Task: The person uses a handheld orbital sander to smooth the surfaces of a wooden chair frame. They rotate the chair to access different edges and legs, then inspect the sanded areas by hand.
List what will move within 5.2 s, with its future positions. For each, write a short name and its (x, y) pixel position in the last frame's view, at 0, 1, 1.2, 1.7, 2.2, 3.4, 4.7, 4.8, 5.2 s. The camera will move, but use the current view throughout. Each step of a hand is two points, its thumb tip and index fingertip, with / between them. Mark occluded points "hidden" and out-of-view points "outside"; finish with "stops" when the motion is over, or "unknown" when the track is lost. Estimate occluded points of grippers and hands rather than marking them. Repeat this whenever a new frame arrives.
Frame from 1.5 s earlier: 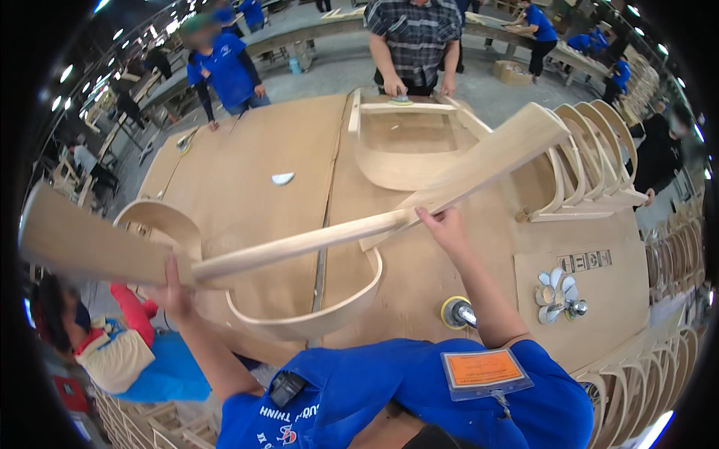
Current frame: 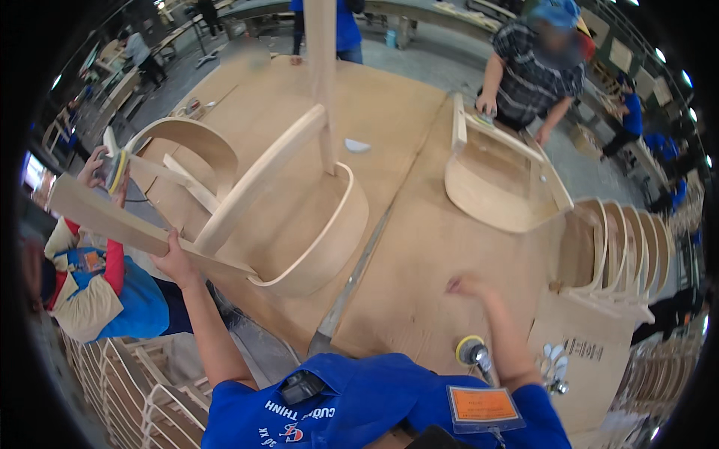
wooden chair frame with curved backrest: (267, 202) (273, 186) stops
wooden chair frame with curved backrest: (502, 177) (502, 177) (502, 177) (502, 177) (502, 177) (502, 177) (481, 267) (485, 273) (503, 271)
orbital sander with yellow pad: (474, 354) (474, 354) (474, 354) (474, 354) (474, 354) (472, 350) (505, 360) stops
left hand: (173, 227)/(158, 229) (369, 353)/(365, 341) (390, 428)/(389, 422) outside/(431, 448) (472, 402)/(474, 387) (416, 328)/(402, 313) (399, 348)/(389, 324) (398, 380)/(372, 340) outside/(404, 390)
right hand: (449, 286)/(449, 280) (422, 414)/(414, 414) (427, 443)/(417, 442) outside (458, 434)/(456, 434) (463, 362)/(480, 341) (589, 337)/(592, 313) (604, 345)/(608, 318) (645, 344)/(639, 313)

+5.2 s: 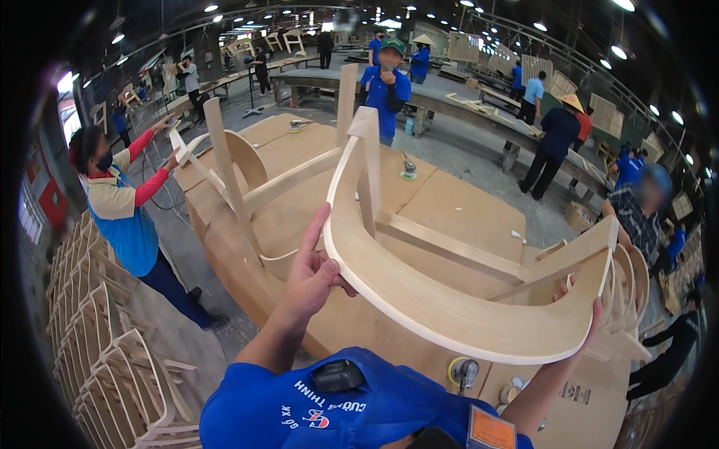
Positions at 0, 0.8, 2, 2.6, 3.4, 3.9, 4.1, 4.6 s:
wooden chair frame with curved backrest: (455, 281) (466, 278) (448, 261) (449, 261) (454, 283) (466, 288) (455, 287) (447, 294)
orbital sander with yellow pad: (463, 372) (463, 372) (463, 372) (454, 369) (522, 402) hidden (470, 272) (340, 112)
left hand: (335, 259)/(322, 208) (363, 251)/(328, 175) (361, 249)/(355, 202) (357, 259)/(347, 219) (360, 301)/(357, 258) (367, 315)/(361, 278) (365, 325)/(358, 292) (361, 342)/(353, 310)
right hand: (599, 298)/(583, 277) (608, 284)/(588, 266) (524, 340)/(555, 305) (450, 374)/(465, 353) (517, 408)/(546, 402) unknown

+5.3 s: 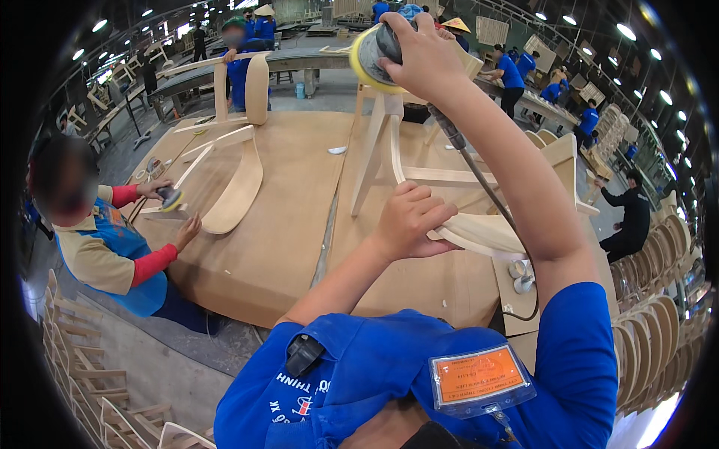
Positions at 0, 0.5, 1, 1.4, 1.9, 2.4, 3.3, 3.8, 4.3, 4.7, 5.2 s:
wooden chair frame with curved backrest: (466, 196) (463, 196) (465, 198) (458, 189) (457, 188) (462, 192) (453, 183) (460, 189) (471, 139) (485, 118) (480, 128)
orbital sander with yellow pad: (382, 54) (381, 63) (386, 55) (415, 97) (416, 99) (416, 102) (386, 98) (451, 57) (621, 170) (496, 263) (473, 273)
left hand: (456, 242)/(449, 216) (458, 242)/(447, 218) (455, 242)/(447, 216) (458, 240)/(447, 211) (458, 236)/(449, 210) (456, 240)/(448, 210) (455, 243)/(449, 213) (455, 262)/(455, 225) (445, 146)/(436, 111) (463, 117)/(448, 98) (453, 118)/(428, 101)
right hand: (383, 62)/(385, 22) (386, 64)/(389, 22) (384, 59)/(389, 20) (429, 103)/(417, 56) (430, 105)/(417, 62) (429, 110)/(415, 65) (412, 118)/(394, 74) (468, 58)/(444, 19) (623, 137)/(635, 128) (491, 270)/(500, 255) (465, 279)/(465, 261)

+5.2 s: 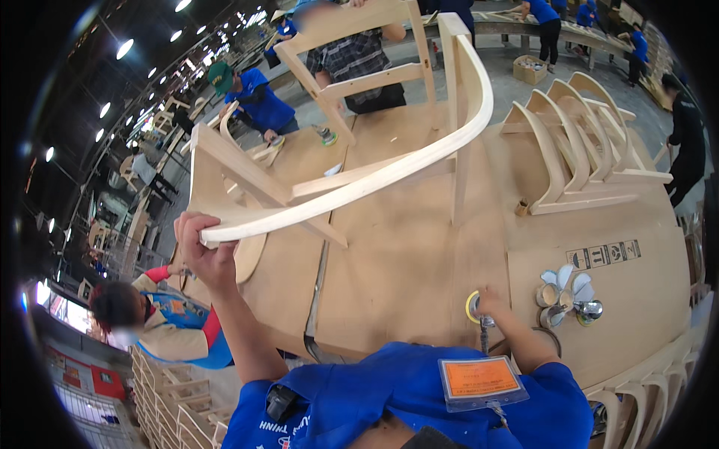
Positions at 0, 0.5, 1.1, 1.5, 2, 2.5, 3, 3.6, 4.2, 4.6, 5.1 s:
wooden chair frame with curved backrest: (354, 174) (359, 213) (386, 233) (396, 226) (359, 232) (308, 244) (312, 217) (317, 177) (338, 144) (327, 156) (313, 171)
orbital sander with yellow pad: (480, 306) (480, 311) (480, 311) (480, 311) (480, 311) (480, 311) (480, 311) (480, 311) (482, 310) (525, 234) (439, 345)
left hand: (242, 231)/(214, 223) (245, 271)/(218, 254) (253, 316)/(224, 295) (250, 319)/(224, 306) (248, 303)/(222, 284) (250, 252)/(190, 234) (245, 233)/(192, 215) (244, 175)/(205, 164) (241, 151)/(210, 142) (244, 159)/(210, 144) (346, 109)/(364, 81)
right hand: (474, 311)/(478, 285) (378, 287)/(362, 265) (474, 270)/(489, 244) (515, 204)/(518, 171) (478, 260)/(495, 197) (502, 237)/(532, 149) (347, 265)/(337, 221) (478, 237)/(509, 201) (482, 313)/(491, 291) (539, 254)/(573, 183) (461, 340)/(494, 296)

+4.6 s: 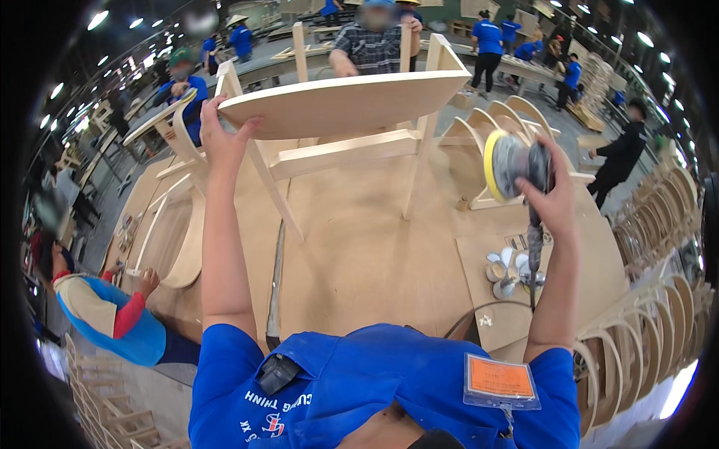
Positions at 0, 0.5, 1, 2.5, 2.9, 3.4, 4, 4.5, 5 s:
wooden chair frame with curved backrest: (343, 126) (347, 128) (340, 126) (306, 139) (313, 145) (329, 139) (349, 124) (400, 110) (390, 113)
orbital sander with yellow pad: (519, 166) (472, 255) (497, 227) (447, 95) (325, 114) (484, 112) (475, 217) (426, 298) (440, 293)
left hand: (259, 115)/(224, 95) (396, 83)/(418, 68) (335, 78)/(363, 57) (268, 119)/(246, 104) (264, 120)/(241, 110) (263, 129)/(236, 121) (249, 113)/(230, 106) (369, 80)/(342, 68) (369, 83)/(344, 77)
right hand: (519, 191)/(535, 146) (473, 269)/(494, 225) (497, 246)/(519, 196) (453, 101)/(429, 36) (346, 122)/(296, 68) (492, 124)/(482, 64) (479, 225)/(486, 199) (423, 305)/(426, 286) (410, 319)/(402, 322)

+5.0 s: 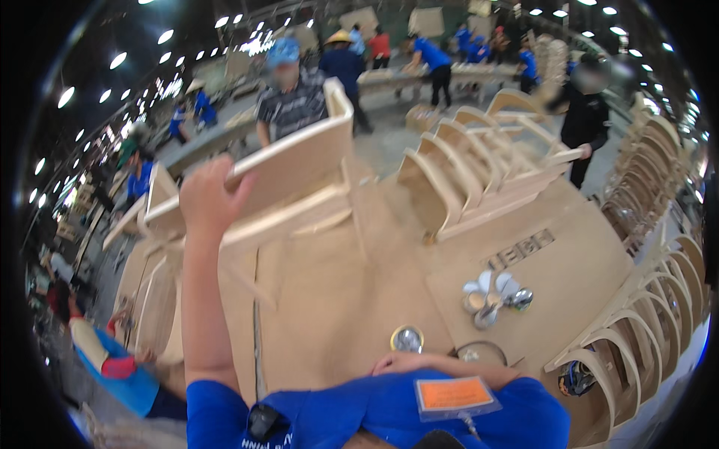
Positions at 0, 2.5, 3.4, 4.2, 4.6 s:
wooden chair frame with curved backrest: (281, 196) (273, 211) (150, 204) (237, 222) (220, 238)
left hand: (251, 174)/(227, 175) (258, 179)/(234, 180) (257, 178)/(228, 182) (237, 193)/(208, 194) (164, 270)/(143, 267)

